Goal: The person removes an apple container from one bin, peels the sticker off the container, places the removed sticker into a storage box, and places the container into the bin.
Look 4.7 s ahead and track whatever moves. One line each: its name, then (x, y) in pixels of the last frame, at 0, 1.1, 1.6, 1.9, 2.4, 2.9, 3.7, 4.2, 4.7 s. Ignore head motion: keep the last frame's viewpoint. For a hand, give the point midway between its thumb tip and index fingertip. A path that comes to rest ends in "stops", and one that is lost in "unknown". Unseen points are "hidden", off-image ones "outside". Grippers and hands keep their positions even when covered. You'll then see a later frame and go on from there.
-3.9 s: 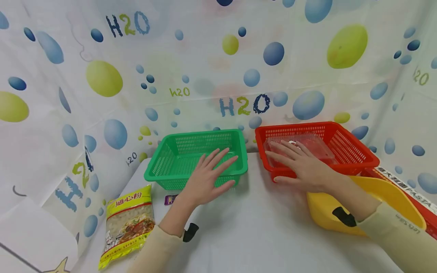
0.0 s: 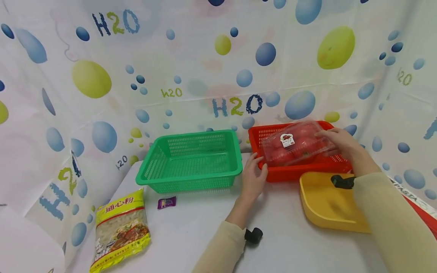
clear plastic container of red fruit: (299, 144) (288, 141) (259, 156) (248, 166) (244, 183) (247, 201) (247, 213) stops
white and red label sticker: (287, 140) (282, 130) (254, 148) (244, 158) (241, 173) (244, 191) (244, 205) stops
left hand: (260, 161) (241, 152) (211, 159) (200, 162) (196, 174) (203, 192) (206, 206) (203, 205) (205, 194)
right hand: (316, 132) (311, 134) (288, 153) (277, 163) (276, 174) (279, 191) (274, 199) (271, 199) (270, 185)

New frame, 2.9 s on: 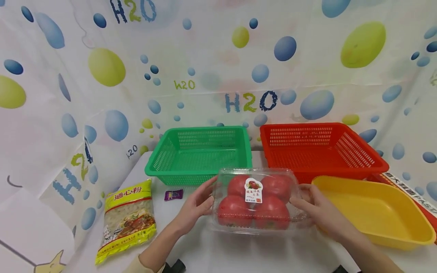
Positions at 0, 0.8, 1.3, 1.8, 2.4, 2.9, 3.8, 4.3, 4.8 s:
clear plastic container of red fruit: (257, 201) (255, 213) stops
white and red label sticker: (254, 190) (252, 205) (251, 203) (251, 204) (251, 204) (250, 204) (251, 204) (252, 204) (271, 188)
left hand: (211, 187) (213, 202) (210, 201) (213, 190) (217, 188) stops
right hand: (289, 193) (284, 201) (280, 200) (280, 186) (247, 186) (240, 190) (243, 195) (245, 193) (267, 177)

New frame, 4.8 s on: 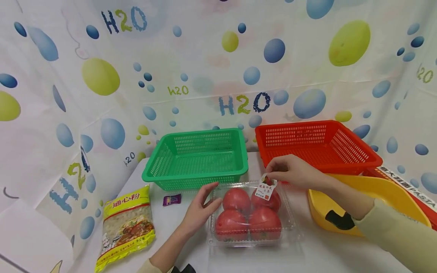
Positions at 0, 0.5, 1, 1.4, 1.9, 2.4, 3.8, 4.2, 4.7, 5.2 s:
white and red label sticker: (266, 187) (293, 184) (320, 191) (331, 196) (330, 201) (325, 203) stops
right hand: (262, 177) (289, 175) (315, 180) (325, 186) (323, 192) (324, 191) (277, 179) (276, 186) (277, 195) (277, 198)

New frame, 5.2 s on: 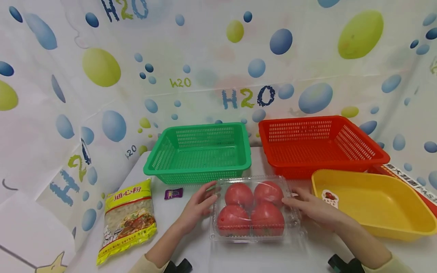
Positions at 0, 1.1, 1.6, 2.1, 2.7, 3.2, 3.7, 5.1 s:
clear plastic container of red fruit: (253, 208) (254, 206) (254, 205) (253, 197) (251, 174) (241, 152) (230, 140) (211, 125)
left hand: (211, 189) (209, 186) (207, 183) (205, 177) (200, 159) (189, 167) (180, 175) (168, 170)
right hand: (280, 194) (282, 191) (285, 188) (285, 180) (281, 160) (271, 138) (255, 125) (233, 113)

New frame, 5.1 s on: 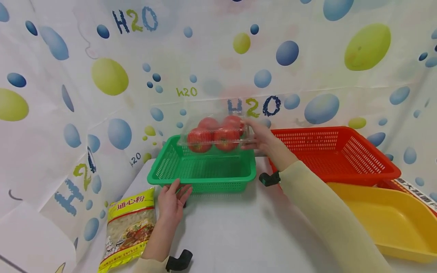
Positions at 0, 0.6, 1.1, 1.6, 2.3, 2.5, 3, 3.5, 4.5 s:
clear plastic container of red fruit: (216, 133) (210, 136) (204, 142) (202, 156) (200, 161) stops
right hand: (239, 121) (229, 123) (223, 130) (218, 145) (219, 156) (216, 157) (215, 155) (218, 143) unknown

